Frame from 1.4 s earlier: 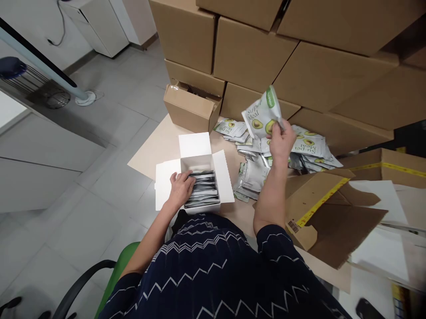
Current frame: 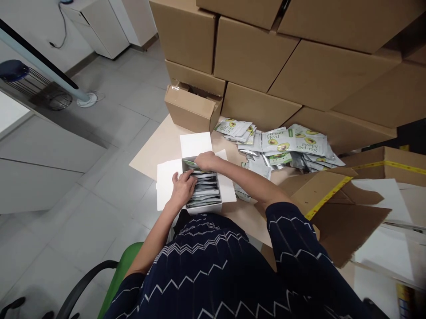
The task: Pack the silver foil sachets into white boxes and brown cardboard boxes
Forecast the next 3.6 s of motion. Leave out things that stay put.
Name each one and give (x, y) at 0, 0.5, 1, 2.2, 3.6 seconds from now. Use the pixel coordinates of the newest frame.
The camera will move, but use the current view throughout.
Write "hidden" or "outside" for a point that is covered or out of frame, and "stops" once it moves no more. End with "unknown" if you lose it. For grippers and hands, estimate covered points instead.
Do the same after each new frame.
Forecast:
silver avocado-print foil sachet: (235, 128) (235, 128) (235, 128) (235, 128) (213, 138)

